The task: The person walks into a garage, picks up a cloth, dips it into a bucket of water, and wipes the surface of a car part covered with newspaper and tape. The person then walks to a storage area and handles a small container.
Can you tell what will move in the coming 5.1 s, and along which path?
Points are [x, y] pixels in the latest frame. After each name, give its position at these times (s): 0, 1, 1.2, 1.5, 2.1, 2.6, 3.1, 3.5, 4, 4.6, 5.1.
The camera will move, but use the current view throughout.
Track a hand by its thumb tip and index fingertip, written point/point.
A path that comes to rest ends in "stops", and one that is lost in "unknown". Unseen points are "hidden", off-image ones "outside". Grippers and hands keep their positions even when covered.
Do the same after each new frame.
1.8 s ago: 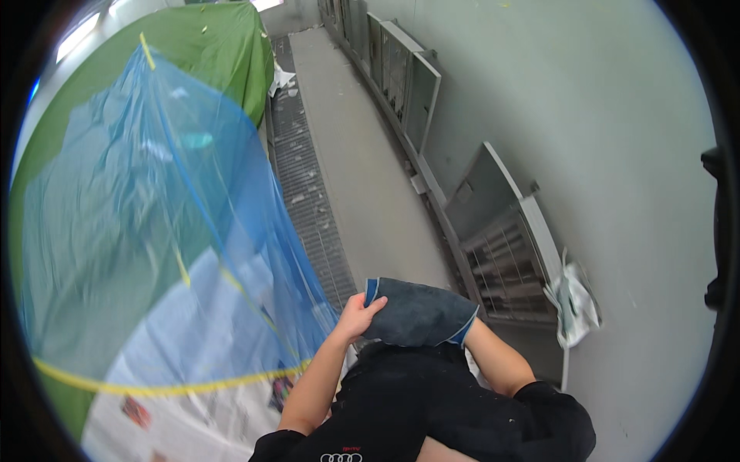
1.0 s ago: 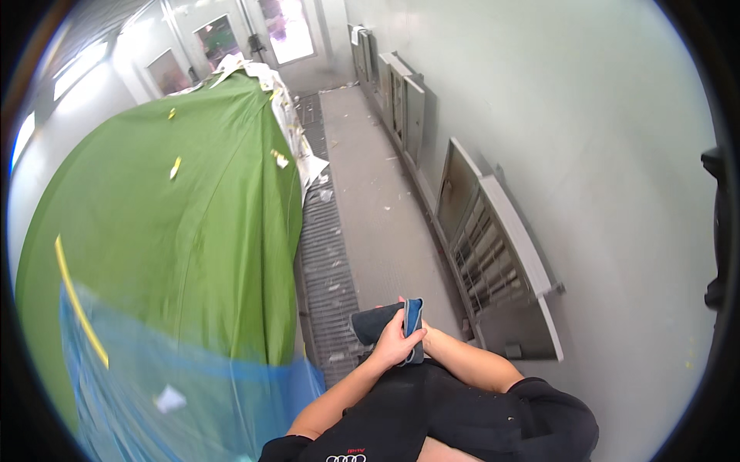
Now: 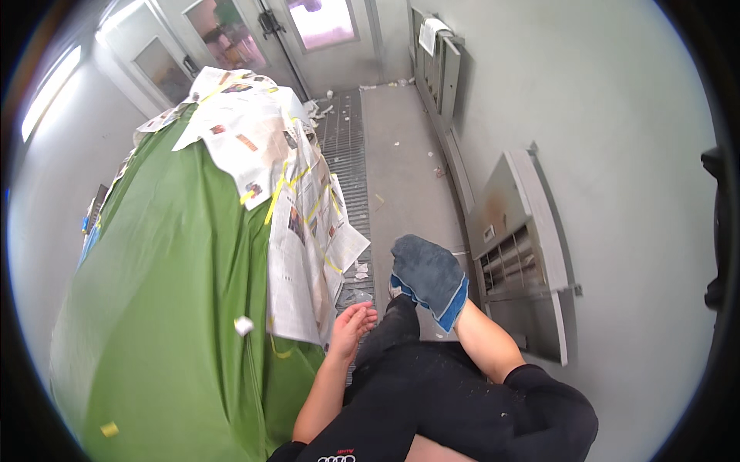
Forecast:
dark gray and blue cloth: [429, 277] [289, 136] [295, 145] [312, 155] [304, 118] [311, 128] [287, 97] [289, 101] [300, 135] [315, 157] [323, 158]
left hand: [362, 309]/[369, 304] [327, 209]/[331, 216] [320, 211]/[325, 220] [326, 220]/[330, 231] [331, 210]/[333, 219] [331, 189]/[331, 195] [339, 155]/[335, 159] [320, 158]/[317, 158] [314, 156]/[313, 157] [342, 149]/[335, 146] [328, 149]/[314, 148]
right hand: [407, 269]/[400, 256] [280, 125]/[288, 122] [290, 133]/[300, 137] [300, 149]/[307, 146] [295, 120]/[302, 115] [304, 126]/[307, 121] [279, 96]/[281, 91] [281, 94]/[284, 93] [296, 126]/[301, 131] [310, 149]/[306, 156] [313, 152]/[310, 156]

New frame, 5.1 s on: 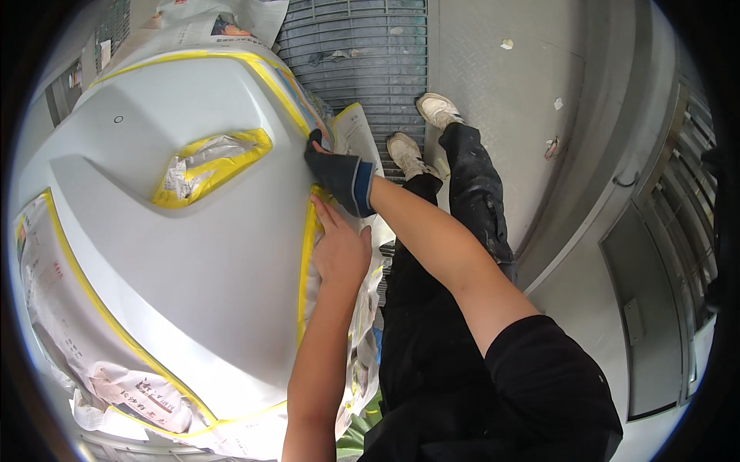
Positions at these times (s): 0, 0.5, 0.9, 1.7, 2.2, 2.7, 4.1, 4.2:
dark gray and blue cloth: [340, 176] [301, 142] [208, 83] [154, 120] [132, 92] [78, 160] [188, 263] [142, 236]
left hand: [366, 231]/[320, 206] [378, 224]/[334, 201] [415, 242]/[399, 225] [446, 231]/[438, 222] [446, 222]/[443, 217] [451, 206]/[453, 201] [421, 282]/[424, 277] [422, 277]/[426, 273]
right hand: [311, 162]/[302, 154] [282, 136]/[284, 107] [189, 101]/[174, 80] [159, 172]/[120, 150] [111, 110]/[102, 93] [74, 189]/[53, 174] [191, 289]/[145, 252] [137, 259]/[98, 230]

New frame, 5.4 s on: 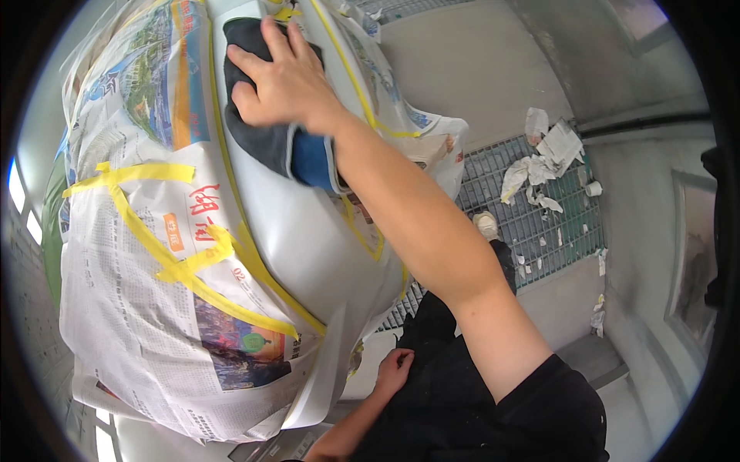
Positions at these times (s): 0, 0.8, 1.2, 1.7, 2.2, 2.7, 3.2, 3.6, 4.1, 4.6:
dark gray and blue cloth: [277, 110] [257, 58] [277, 92] [261, 87] [377, 284] [378, 192] [354, 101] [322, 21] outside outside
left hand: [412, 355]/[410, 353] [440, 348]/[440, 349] [443, 352]/[442, 353] [441, 353]/[440, 353] [432, 361]/[428, 359] [439, 353]/[441, 355] [465, 268]/[466, 270] [458, 171]/[459, 175] [454, 123]/[457, 131] [468, 85]/[472, 95]
right hand: [247, 90]/[237, 55] [221, 62]/[220, 30] [237, 111]/[229, 70] [219, 57]/[220, 28] [354, 313]/[364, 272] [367, 206]/[357, 166] [338, 103]/[329, 70] [310, 25]/[301, 6] outside outside

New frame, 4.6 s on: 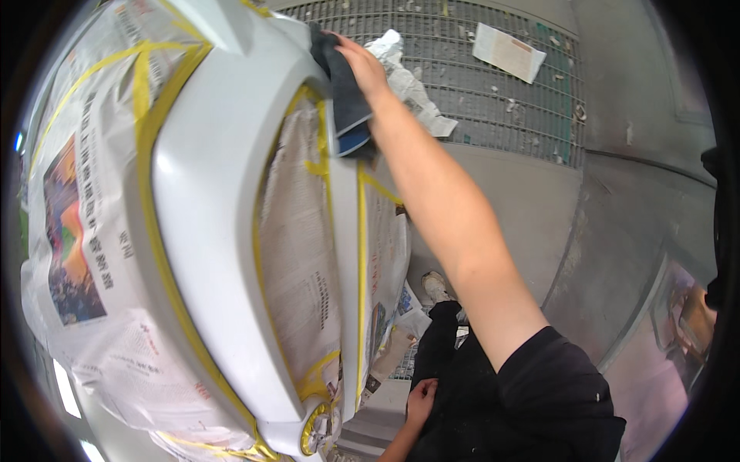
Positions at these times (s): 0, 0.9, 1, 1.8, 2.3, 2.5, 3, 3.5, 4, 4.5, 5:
dark gray and blue cloth: [343, 92] [308, 395] [311, 398] [301, 415] [424, 11] [413, 151] [257, 291] [237, 234] [321, 96] [288, 46] [282, 49]
left hand: [435, 383]/[435, 380] [416, 379]/[413, 374] [416, 378]/[413, 374] [406, 377]/[406, 374] [412, 379]/[413, 374] [433, 362]/[432, 352] [389, 410]/[384, 396] [282, 447]/[269, 420] [293, 449]/[278, 432] [301, 446]/[261, 438] [287, 445]/[251, 435]
right hand: [330, 50]/[318, 37] [276, 410]/[256, 395] [280, 414]/[260, 401] [294, 418]/[266, 402] outside [361, 129]/[389, 89] [241, 301]/[240, 241] [232, 276]/[203, 155] [297, 87]/[264, 81] [214, 39]/[230, 41] [214, 43]/[231, 48]

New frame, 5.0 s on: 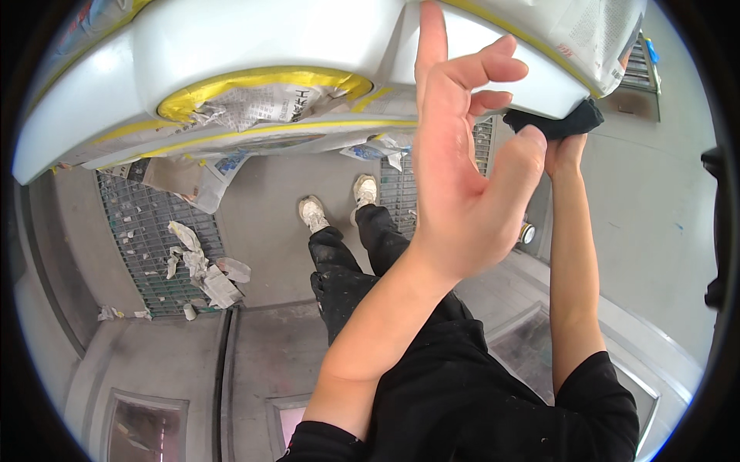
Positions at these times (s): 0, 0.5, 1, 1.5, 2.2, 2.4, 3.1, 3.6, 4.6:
dark gray and blue cloth: [555, 120] [519, 112] [484, 99] [561, 54] [467, 76] [451, 87] [443, 85] [520, 47] [539, 29]
left hand: [524, 128]/[510, 42] [355, 70]/[385, 12] [370, 239]/[364, 234] [420, 241]/[417, 242] [388, 232]/[379, 240] [386, 234]/[379, 241] [417, 209]/[407, 220] [514, 150]/[506, 160] [521, 153]/[514, 159]
right hand: [581, 108]/[563, 94] [555, 90]/[550, 94] [524, 93]/[528, 92] [580, 44]/[593, 42] [498, 66]/[502, 65] [481, 76]/[481, 80] [477, 70]/[473, 70] [557, 37]/[555, 31] [569, 19]/[564, 11]

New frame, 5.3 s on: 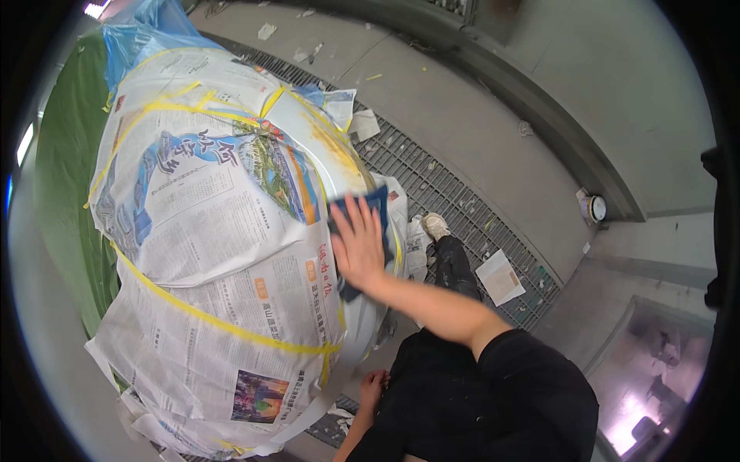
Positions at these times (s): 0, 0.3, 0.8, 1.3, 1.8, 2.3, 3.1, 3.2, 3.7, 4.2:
dark gray and blue cloth: [360, 240] [364, 313] [353, 196] [372, 103] [372, 16] outside outside outside hidden hidden
left hand: [381, 370]/[386, 371] [383, 374]/[385, 373] [401, 317]/[405, 318] [400, 148]/[378, 149] [360, 13]/[360, 18] outside outside outside [192, 36]/[193, 37] [196, 11]/[197, 14]
right hand: [336, 240]/[335, 207] [350, 316]/[353, 289] [342, 162]/[336, 159] [376, 90]/[367, 81] outside outside outside outside outside outside

